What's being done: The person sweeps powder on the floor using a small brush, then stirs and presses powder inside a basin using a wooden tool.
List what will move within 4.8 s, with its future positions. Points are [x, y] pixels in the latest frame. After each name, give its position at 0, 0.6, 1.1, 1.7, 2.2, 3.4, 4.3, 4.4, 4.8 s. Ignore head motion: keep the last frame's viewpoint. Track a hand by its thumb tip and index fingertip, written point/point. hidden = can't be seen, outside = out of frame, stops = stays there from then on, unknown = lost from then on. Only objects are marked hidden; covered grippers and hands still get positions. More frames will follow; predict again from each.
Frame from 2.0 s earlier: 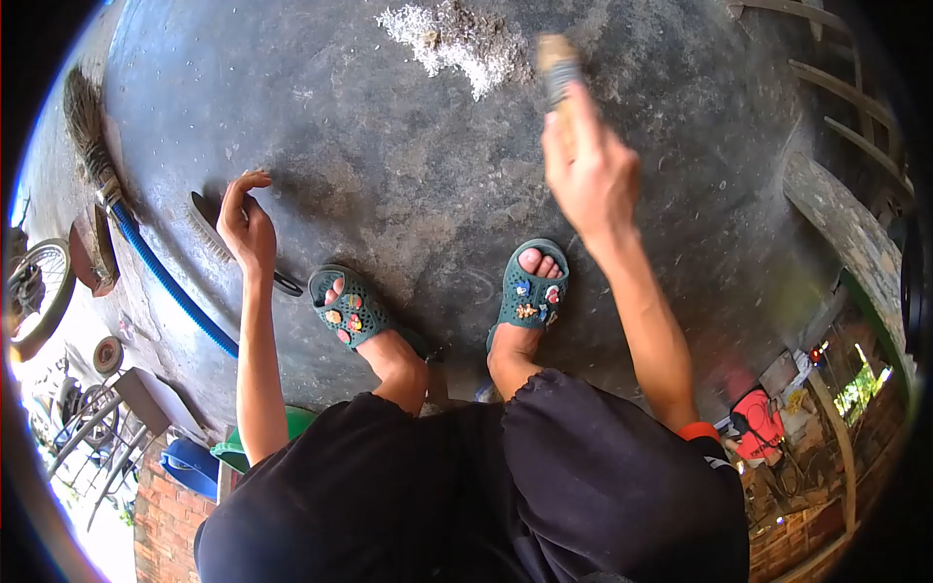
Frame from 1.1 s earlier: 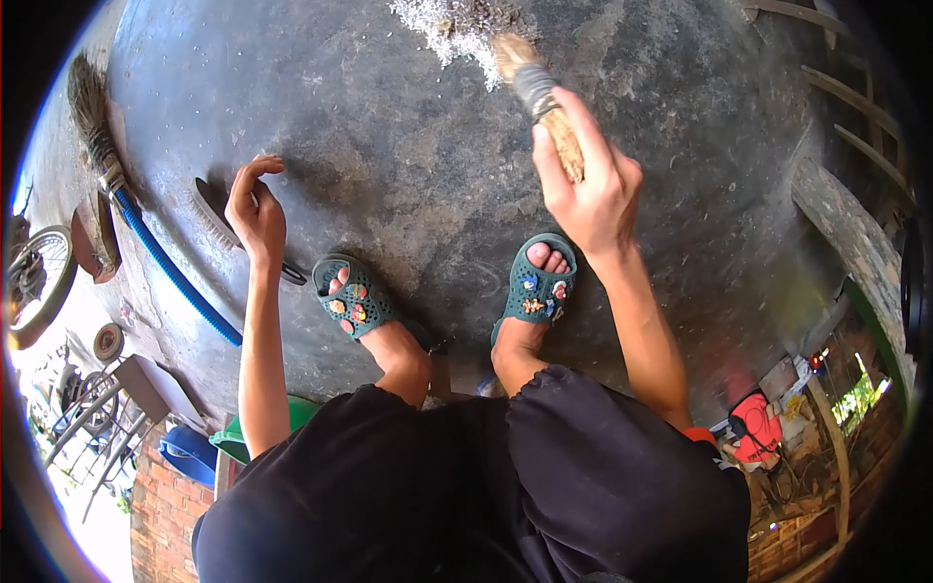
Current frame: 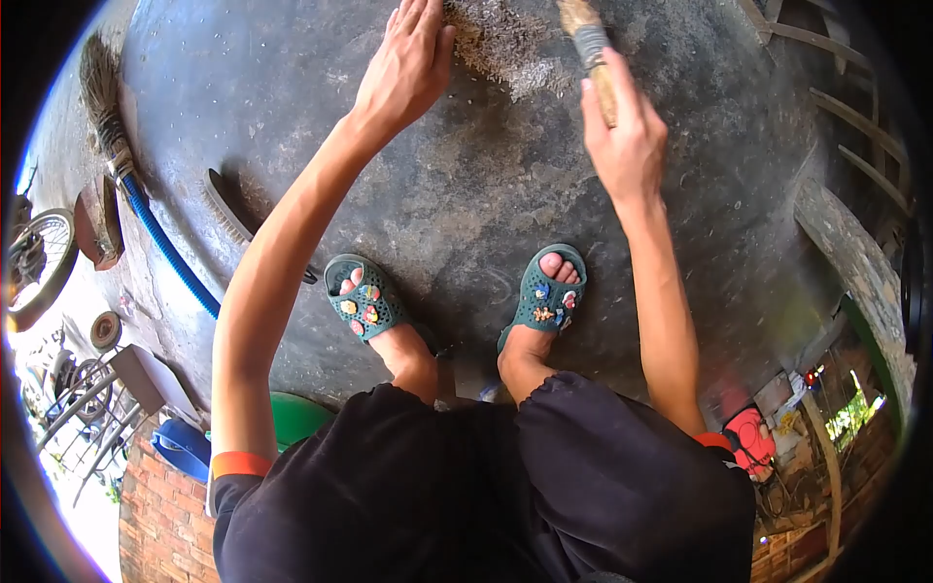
small straw hand brush: [592, 51] [641, 55] [749, 123] [726, 194] hidden hidden hidden hidden hidden
left hand: [452, 30]/outside [409, 113]/[350, 84] [418, 159]/[373, 95] [299, 373]/[275, 365] [441, 388]/[433, 399] [404, 513]/[393, 509] [419, 513]/[421, 508] [446, 507]/[447, 501] [436, 459]/[443, 448]
right hand: [585, 86]/[605, 49] [639, 101]/[662, 71] [731, 138]/[750, 138] [720, 235]/[741, 223] [155, 391]/[133, 350] [230, 413]/[224, 398] [228, 404]/[215, 391] [226, 398]/[211, 384] [232, 406]/[219, 395]

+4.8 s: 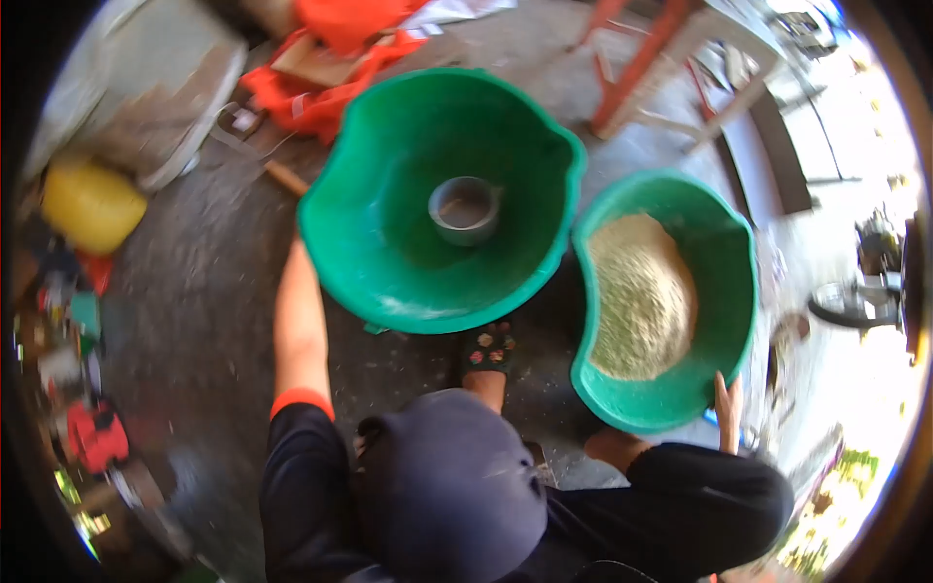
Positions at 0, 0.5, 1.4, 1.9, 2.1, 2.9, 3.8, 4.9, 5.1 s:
wooden stirring stick: [289, 179] [212, 155] [810, 328] [739, 333] [731, 342] [712, 348] [703, 331] [701, 231] [728, 290]
left hand: [334, 177]/[335, 193] [231, 150]/[231, 162] [779, 320]/[770, 307] [745, 339]/[736, 331] [736, 352]/[726, 342] [709, 348]/[696, 349] [707, 335]/[699, 337] [721, 259]/[710, 256] [738, 283]/[732, 288]
right hand: [719, 376]/[726, 369] [748, 372]/[759, 359] [889, 347]/[880, 349] [767, 317]/[760, 333] [766, 330]/[762, 350] [759, 335]/[754, 355] [748, 325]/[748, 344] [746, 246]/[749, 259] [753, 287]/[759, 294]

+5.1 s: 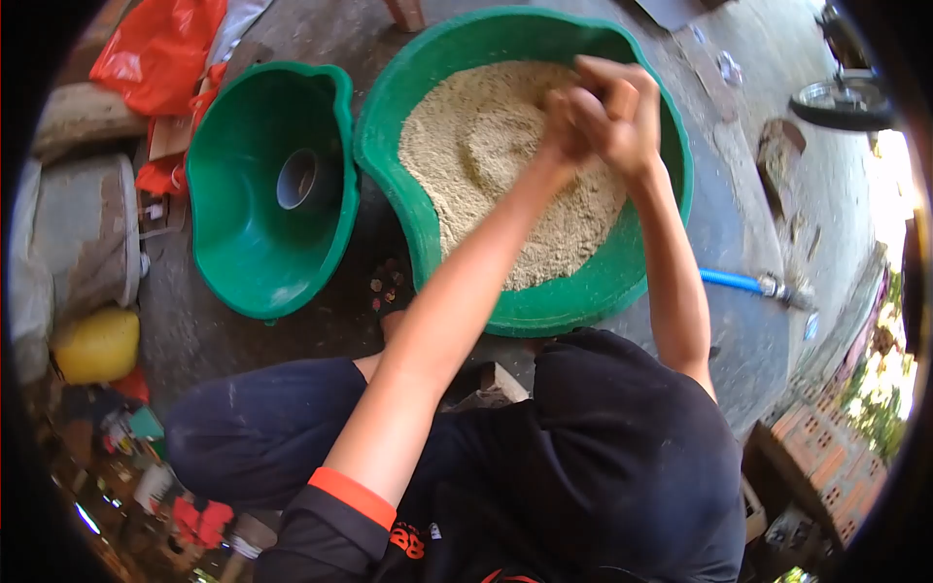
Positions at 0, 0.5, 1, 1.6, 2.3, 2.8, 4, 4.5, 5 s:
wooden stirring stick: [590, 114] [537, 157] [611, 214] [564, 185] [549, 166] [576, 216] [546, 182] [636, 202] [554, 138]
left hand: [598, 99]/[595, 108] [547, 170]/[535, 166] [623, 217]/[608, 216] [605, 184]/[577, 178] [568, 172]/[557, 167] [599, 216]/[585, 216] [555, 186]/[545, 185] [643, 205]/[635, 198] [563, 137]/[560, 128]
right hand: [572, 94]/[601, 99] [560, 123]/[584, 157] [615, 180]/[646, 216] [563, 224]/[588, 236] [572, 194]/[611, 211] [576, 187]/[615, 216] [573, 147]/[608, 183] [655, 159]/[676, 195] [607, 105]/[629, 148]

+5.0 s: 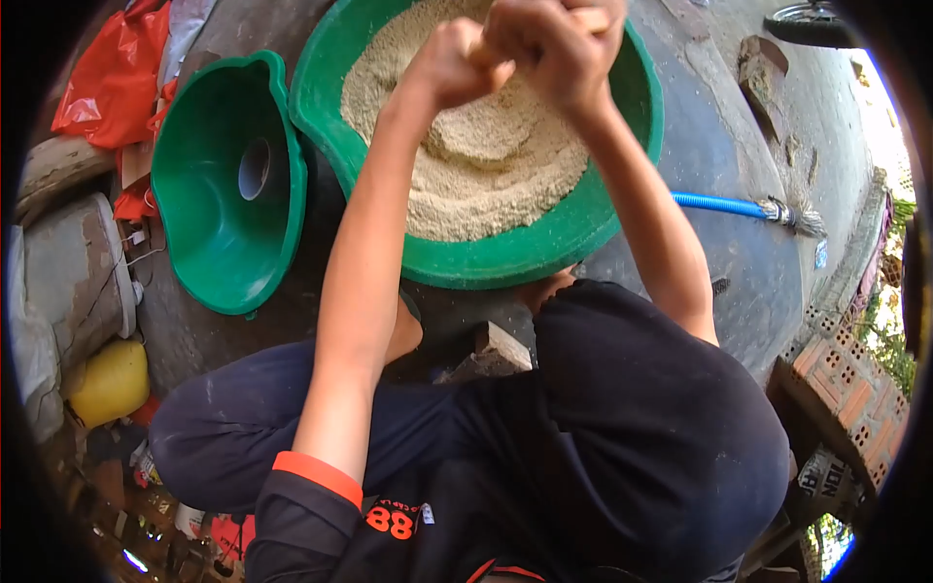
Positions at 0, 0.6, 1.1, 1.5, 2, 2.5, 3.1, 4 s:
wooden stirring stick: [483, 54] [511, 115] [569, 75] [451, 114] [548, 69] [416, 68] [591, 123] [593, 66]
left hand: [504, 60]/[500, 52] [519, 131]/[511, 130] [596, 73]/[587, 72] [490, 125]/[486, 108] [575, 82]/[573, 78] [445, 78]/[448, 58] [619, 138]/[600, 134] [614, 80]/[609, 72]
right hand: outside/[554, 31] [562, 74]/[591, 108] [544, 42]/[588, 61] [446, 80]/[487, 94] [504, 38]/[562, 49] [401, 40]/[468, 44] [594, 80]/[593, 95] outside/[601, 44]

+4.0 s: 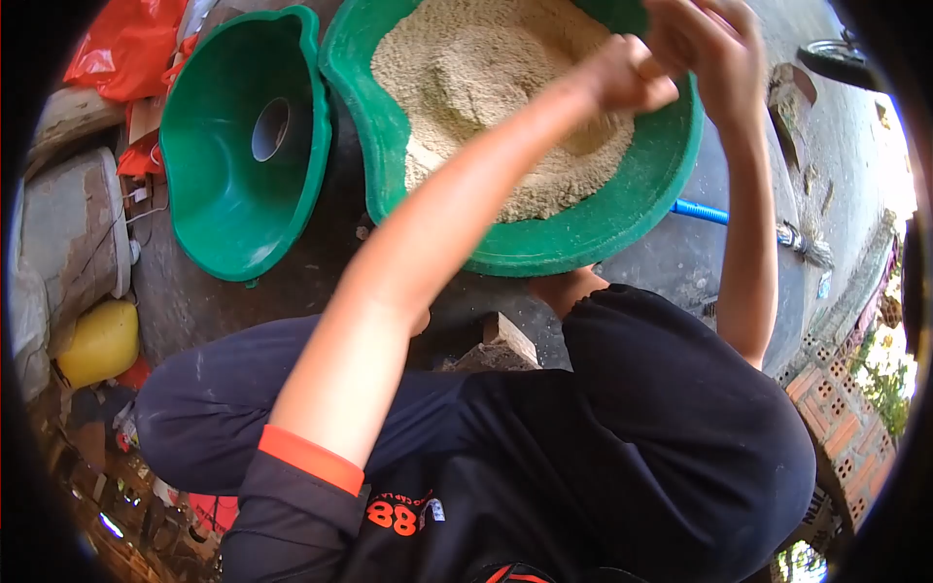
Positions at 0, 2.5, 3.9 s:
wooden stirring stick: [649, 66] hidden [600, 135]

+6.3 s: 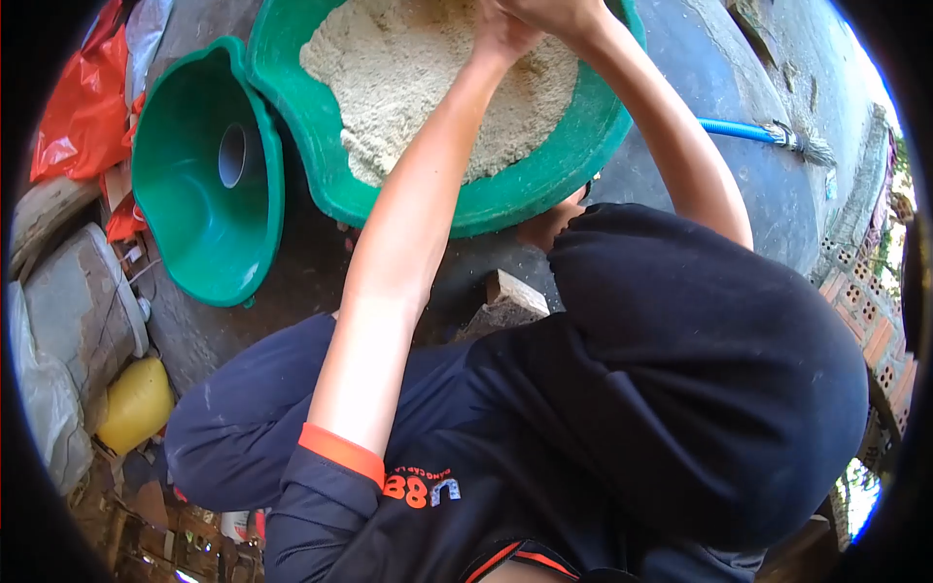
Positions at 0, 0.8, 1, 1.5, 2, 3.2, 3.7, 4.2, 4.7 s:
wooden stirring stick: hidden outside [591, 3] [518, 65] outside [487, 33] [493, 29] [423, 22] [482, 43]
left hand: [548, 3]/[531, 1] outside [518, 1]/[505, 5] [493, 89]/[479, 93] [461, 5]/[453, 6] [495, 54]/[487, 65] [485, 53]/[470, 63] [438, 35]/[424, 39] [478, 87]/[453, 100]
right hand: outside outside outside outside/[606, 4] outside outside outside outside outside

